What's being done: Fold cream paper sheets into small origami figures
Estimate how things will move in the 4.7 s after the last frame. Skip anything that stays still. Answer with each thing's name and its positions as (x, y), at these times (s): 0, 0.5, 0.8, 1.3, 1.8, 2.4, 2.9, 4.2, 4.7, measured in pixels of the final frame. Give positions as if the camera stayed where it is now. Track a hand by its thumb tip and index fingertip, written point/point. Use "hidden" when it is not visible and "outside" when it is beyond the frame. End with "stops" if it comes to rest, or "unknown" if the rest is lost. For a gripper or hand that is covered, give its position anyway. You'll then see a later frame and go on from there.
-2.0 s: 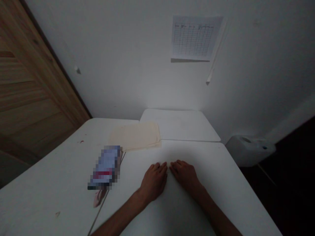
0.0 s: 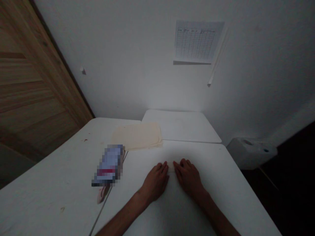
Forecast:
folded cream paper figure: (171, 167) (176, 167) (175, 166) (174, 166) (174, 167) (176, 164) (175, 158) (168, 172) (168, 176)
left hand: (168, 176)/(170, 168) (168, 178)/(171, 167) (171, 181)/(172, 169) (172, 187)/(172, 169) unknown
right hand: (177, 168)/(174, 163) (185, 168)/(183, 162) (185, 171)/(178, 165) (183, 177)/(178, 166) (189, 178)/(187, 167) (189, 170)/(188, 164) (184, 158)/(186, 151) (173, 164)/(175, 172) (171, 164)/(170, 166)

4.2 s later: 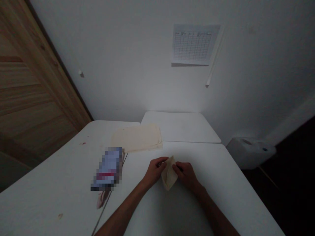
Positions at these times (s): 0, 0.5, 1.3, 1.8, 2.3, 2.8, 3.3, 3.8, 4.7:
folded cream paper figure: (169, 174) (169, 178) (169, 181) (169, 180) (169, 180) (170, 180) (171, 181) (170, 184) (160, 163)
left hand: (168, 163)/(170, 160) (165, 163)/(170, 162) (165, 168)/(171, 163) (163, 170)/(171, 163) (163, 170)/(172, 163) (163, 170)/(171, 163) (167, 166)/(171, 166) (170, 166)/(172, 168) (151, 155)/(152, 154)
right hand: (173, 166)/(176, 174) (172, 166)/(171, 168) (172, 167)/(172, 169) (172, 166)/(172, 168) (173, 166)/(172, 169) (173, 165)/(172, 168) (173, 166)/(172, 168) (171, 167)/(171, 168) (169, 174)/(168, 166)

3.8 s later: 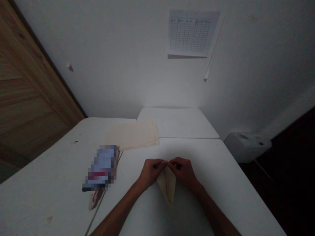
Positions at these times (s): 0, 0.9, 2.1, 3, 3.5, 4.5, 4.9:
folded cream paper figure: (167, 182) (157, 160) (163, 159) (167, 159) stops
left hand: (167, 164)/(169, 165) (147, 152)/(148, 151) (153, 154)/(153, 155) (156, 158)/(153, 165) (157, 159)/(155, 166) stops
right hand: (168, 164)/(168, 165) (166, 172)/(165, 163) (175, 162)/(172, 157) (178, 158)/(176, 155) (178, 156)/(177, 154) (176, 158)/(178, 164) (176, 157)/(177, 159)

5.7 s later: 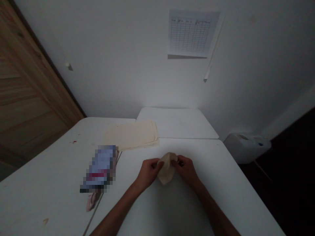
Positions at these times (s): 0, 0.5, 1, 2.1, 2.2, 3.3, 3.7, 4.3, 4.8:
folded cream paper figure: (167, 167) (167, 161) (166, 163) (166, 166) (166, 166) (165, 167) (166, 163) (161, 155) (169, 149)
left hand: (165, 162)/(164, 169) (162, 159)/(163, 167) (165, 166)/(160, 169) (164, 161)/(163, 163) (164, 162)/(163, 165) (164, 162)/(163, 165) (161, 158)/(161, 163) (156, 155)/(157, 159) (156, 155)/(157, 158)
right hand: (173, 160)/(171, 162) (173, 158)/(174, 164) (170, 162)/(172, 166) (172, 160)/(171, 164) (172, 160)/(171, 164) (171, 161)/(169, 165) (173, 158)/(172, 162) (169, 169)/(168, 163) (177, 160)/(175, 157)

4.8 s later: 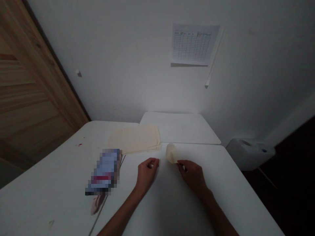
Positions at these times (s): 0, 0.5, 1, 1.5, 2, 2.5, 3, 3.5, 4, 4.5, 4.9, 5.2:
folded cream paper figure: (172, 154) (192, 147) (194, 147) (194, 148) (194, 148) (194, 148) (193, 148) (193, 148) (197, 147) stops
cream paper sheet: (134, 138) (134, 138) (134, 138) (134, 138) (134, 138) (133, 138) (133, 138) (140, 137) (148, 148) (154, 155) (158, 159) (165, 162)
left hand: (159, 160)/(160, 162) (161, 163)/(161, 165) (151, 155)/(152, 153) (153, 143)/(150, 140) (153, 144)/(151, 144) (150, 143)/(151, 144) (150, 143)/(151, 143) (156, 147)/(157, 148) (163, 165)/(165, 166) (167, 172)/(167, 175) (174, 182)/(174, 185) (154, 160)/(154, 158)
right hand: (180, 165)/(178, 163) (200, 155)/(199, 152) (201, 157)/(200, 151) (188, 168)/(185, 167) (188, 167)/(185, 167) (193, 161)/(195, 155) (202, 150)/(201, 153) (203, 146)/(203, 147) (206, 147)/(205, 149) (185, 156)/(183, 158) (181, 158)/(181, 159) (187, 157)/(185, 158)

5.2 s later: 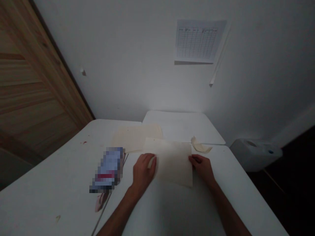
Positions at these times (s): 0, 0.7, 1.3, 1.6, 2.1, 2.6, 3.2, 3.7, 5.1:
cream paper sheet: (167, 162) (171, 165) (172, 165) (172, 165) (174, 157) (175, 161) (174, 163) (175, 166) (165, 168)
left hand: (156, 159)/(156, 157) (148, 157)/(148, 158) (150, 157)/(150, 158) (150, 157)/(149, 157) (148, 152)/(147, 153) (150, 157)/(148, 158) (151, 158)/(148, 161) (153, 161)/(151, 164) (159, 162)/(158, 170)
right hand: (189, 157)/(188, 158) (196, 154)/(192, 156) (195, 155)/(194, 155) (194, 157)/(194, 158) (200, 153)/(199, 153) (199, 159)/(199, 161) (196, 164)/(197, 161) (195, 160)/(196, 162) (169, 174)/(165, 164)

